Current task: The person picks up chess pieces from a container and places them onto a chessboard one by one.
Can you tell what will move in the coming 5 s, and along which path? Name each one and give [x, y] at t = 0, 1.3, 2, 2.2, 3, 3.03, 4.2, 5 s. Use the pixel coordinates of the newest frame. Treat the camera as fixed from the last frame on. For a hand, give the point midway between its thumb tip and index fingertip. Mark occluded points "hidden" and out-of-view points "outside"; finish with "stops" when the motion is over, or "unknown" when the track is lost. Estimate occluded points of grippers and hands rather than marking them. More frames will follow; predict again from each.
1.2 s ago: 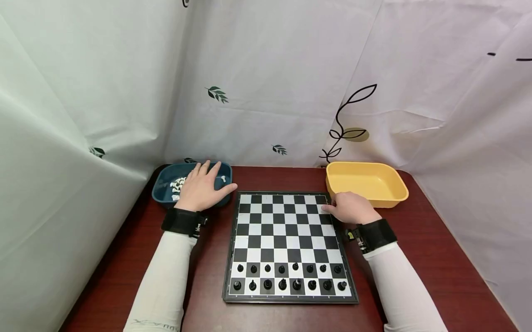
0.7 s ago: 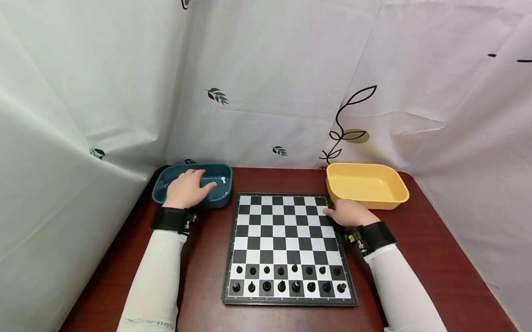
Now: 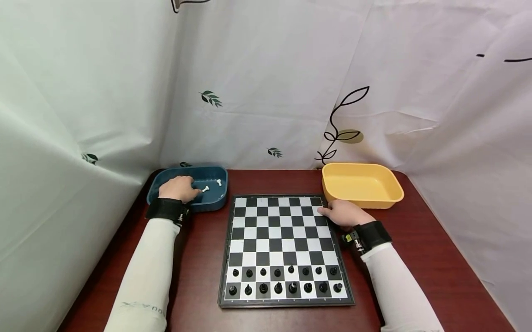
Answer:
tall white chess piece: hidden hidden hidden hidden [201, 183] [202, 183] [231, 177] [246, 180]
left hand: [195, 186] [192, 203] [192, 199] [193, 197] [203, 184] [204, 184] [236, 179] [249, 182]

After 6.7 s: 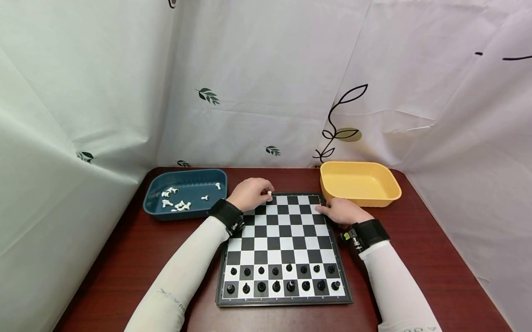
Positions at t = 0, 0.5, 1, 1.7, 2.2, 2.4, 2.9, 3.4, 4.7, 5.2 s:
left hand: [274, 196] [275, 197] [276, 197] [268, 186] [244, 169] [233, 166] [217, 166] [214, 170] [221, 192] [218, 185]

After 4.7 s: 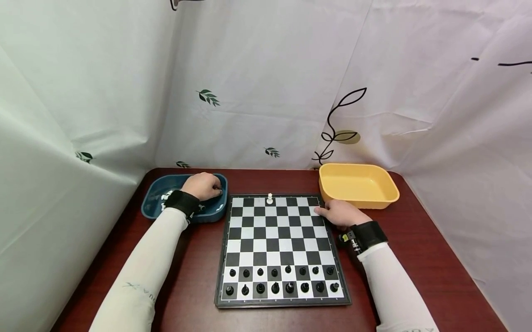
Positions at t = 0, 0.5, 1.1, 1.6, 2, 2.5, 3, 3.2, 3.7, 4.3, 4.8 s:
left hand: [220, 193] [218, 186] [218, 179] [232, 174] [262, 178] [293, 193] [309, 202] [311, 205] [315, 210] [318, 212] [319, 211]

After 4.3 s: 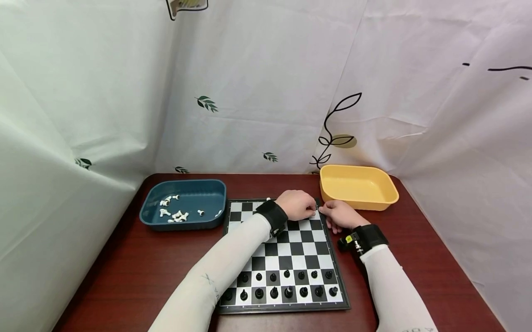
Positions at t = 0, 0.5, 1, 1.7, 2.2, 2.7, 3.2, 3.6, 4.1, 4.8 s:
left hand: [316, 215] [317, 215] [309, 206] [270, 179] [240, 173] [220, 188] [210, 196] [189, 196] [175, 198] [170, 199]

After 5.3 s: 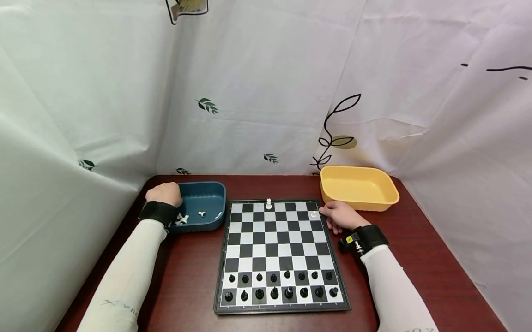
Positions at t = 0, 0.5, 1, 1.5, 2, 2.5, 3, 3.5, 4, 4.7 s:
left hand: [173, 200] [173, 200] [171, 201] [170, 202] [170, 198] [175, 193] [194, 181] [220, 177] [244, 184] [272, 197]

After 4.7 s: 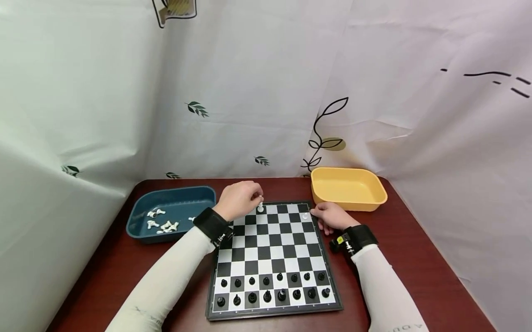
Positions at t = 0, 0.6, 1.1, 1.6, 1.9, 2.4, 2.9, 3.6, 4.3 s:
white pawn: hidden [280, 208] [289, 211] [294, 213] [295, 214] stops
left hand: [264, 199] [281, 209] [291, 212] [295, 214] [298, 215] [300, 218] [294, 211] [245, 185] [199, 184]

